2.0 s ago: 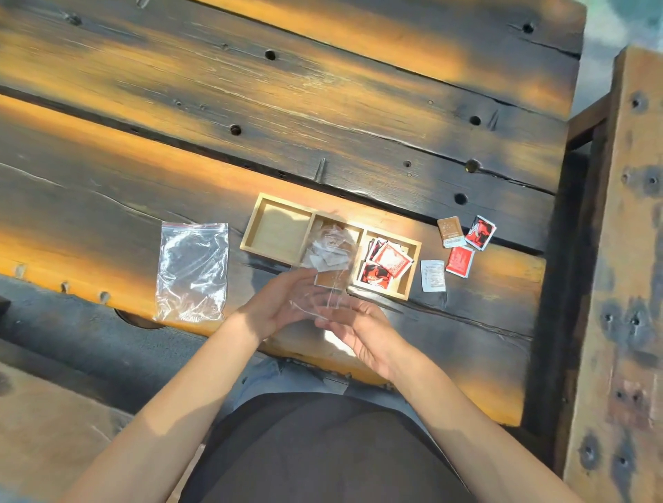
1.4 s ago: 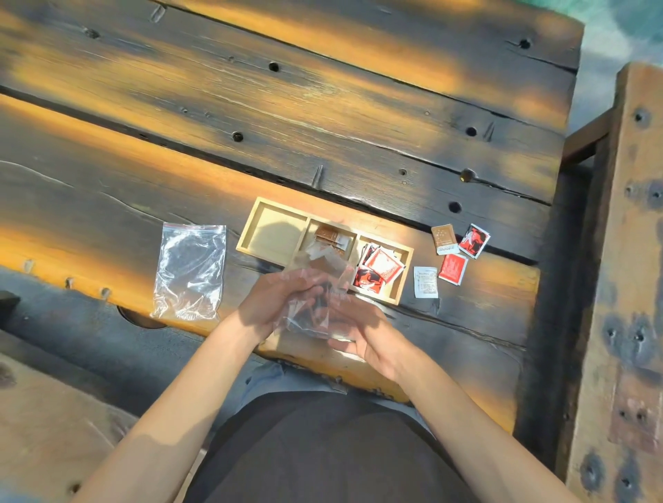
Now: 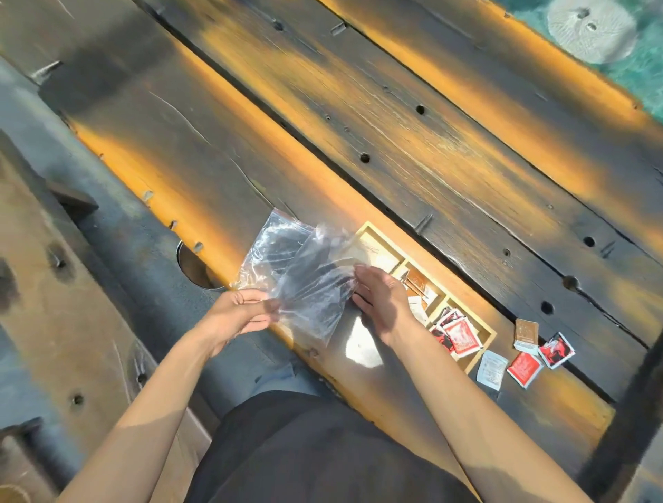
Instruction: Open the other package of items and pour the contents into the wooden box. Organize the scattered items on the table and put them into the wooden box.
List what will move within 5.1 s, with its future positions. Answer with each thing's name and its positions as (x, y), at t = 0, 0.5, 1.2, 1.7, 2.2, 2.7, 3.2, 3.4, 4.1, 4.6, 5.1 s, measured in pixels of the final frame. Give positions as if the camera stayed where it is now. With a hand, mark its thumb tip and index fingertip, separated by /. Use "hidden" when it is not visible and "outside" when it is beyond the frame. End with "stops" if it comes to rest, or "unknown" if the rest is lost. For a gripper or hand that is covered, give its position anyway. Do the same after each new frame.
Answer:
clear plastic zip bag: (314, 285) (286, 264) (289, 260) (290, 250) (285, 260) stops
red and black sachet: (556, 351) (556, 351) (556, 351) (556, 351) (556, 351) (556, 351) (558, 349) (559, 348) (542, 381) (478, 359) (452, 337)
red sachet with white border: (524, 368) (524, 368) (524, 368) (524, 368) (524, 368) (528, 366) (519, 366) (519, 368) (523, 384) (469, 361) (445, 338)
left hand: (281, 305)/(279, 305) (231, 288)/(233, 285) (247, 288)/(240, 292) (315, 276)/(294, 248) (483, 332)/(480, 301) (545, 384)/(530, 367) (536, 379)/(520, 365) (530, 375)/(524, 368) (557, 406)/(543, 395) (476, 370)/(473, 360) (447, 340)/(453, 321)
right hand: (357, 270)/(355, 270) (316, 252)/(310, 256) (314, 268)/(314, 277) (382, 288)/(380, 281) (510, 376)/(503, 366) (571, 375)/(564, 380) (561, 356)/(566, 367) (561, 360)/(570, 368) (550, 393)/(551, 396) (490, 365)/(489, 358) (453, 349)/(450, 335)

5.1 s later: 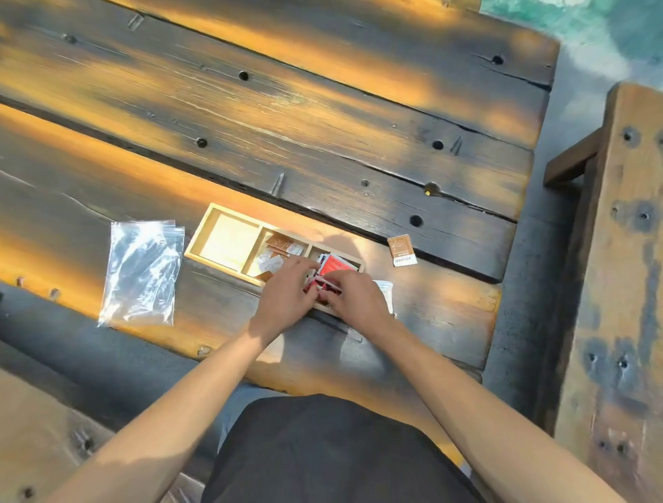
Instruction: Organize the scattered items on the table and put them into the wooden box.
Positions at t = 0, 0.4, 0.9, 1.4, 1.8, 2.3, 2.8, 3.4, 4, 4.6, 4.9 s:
left hand: (315, 286)/(318, 267) (322, 282)/(331, 267) (319, 284)/(331, 272) (319, 278)/(318, 271) (320, 285)/(325, 269) (331, 299)/(317, 280) (331, 296)/(320, 275) (313, 299)/(319, 277) (327, 300)/(320, 279) (374, 315)/(391, 291) (375, 302)/(389, 280)
right hand: (323, 293)/(321, 281) (346, 285)/(342, 266) (348, 294)/(340, 273) (332, 293)/(329, 277) (336, 295)/(337, 280) (343, 297)/(345, 283) (347, 292)/(352, 289) (346, 292)/(352, 286) (349, 292)/(351, 274) (407, 271)/(410, 261) (395, 256)/(412, 246)

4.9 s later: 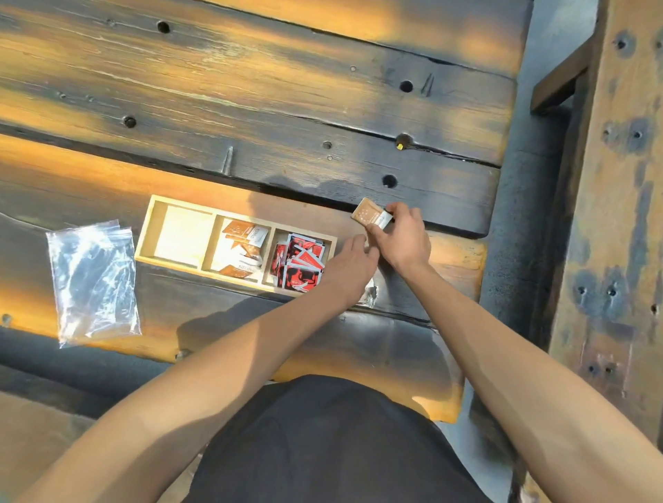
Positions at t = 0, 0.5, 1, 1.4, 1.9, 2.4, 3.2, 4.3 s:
brown and white sachet: (371, 215) (384, 215) (373, 263) (318, 292) (225, 310) (212, 243) (223, 238) (234, 242)
brown and white sachet: (368, 259) (373, 271) (351, 281) (288, 306) (199, 319) (188, 247) (203, 243) (214, 254)
left hand: (353, 278)/(365, 252) (366, 272)/(369, 265) (339, 281)/(348, 276) (300, 304)/(312, 281) (220, 306)/(218, 286) (192, 255)/(203, 235) (215, 254)/(222, 224) (213, 254)/(221, 225)
right hand: (370, 225)/(387, 210) (385, 224)/(386, 233) (377, 272)/(369, 270) (315, 304)/(315, 300) (232, 318)/(235, 314) (224, 261)/(223, 263) (247, 257)/(252, 239) (249, 268)/(249, 256)

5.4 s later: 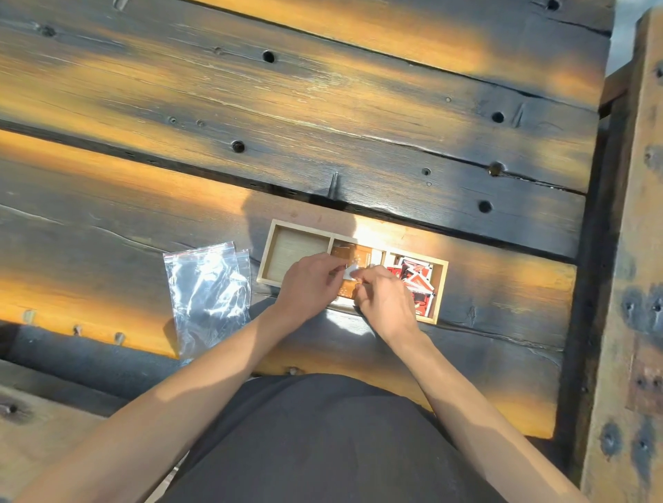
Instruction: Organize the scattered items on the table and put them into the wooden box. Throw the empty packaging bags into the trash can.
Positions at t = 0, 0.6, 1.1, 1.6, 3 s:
clear plastic zip bag: (209, 299) (209, 299) (209, 299) (220, 291) (124, 356)
clear plastic zip bag: (205, 296) (205, 296) (205, 296) (214, 291) (119, 357)
left hand: (341, 268)/(348, 258) (340, 267)/(351, 264) (285, 301)/(289, 268) (188, 323)/(164, 319) (97, 388)/(97, 388)
right hand: (368, 286)/(357, 275) (366, 286)/(360, 274) (349, 317)/(342, 306) (268, 330)/(267, 332) (133, 361)/(129, 364)

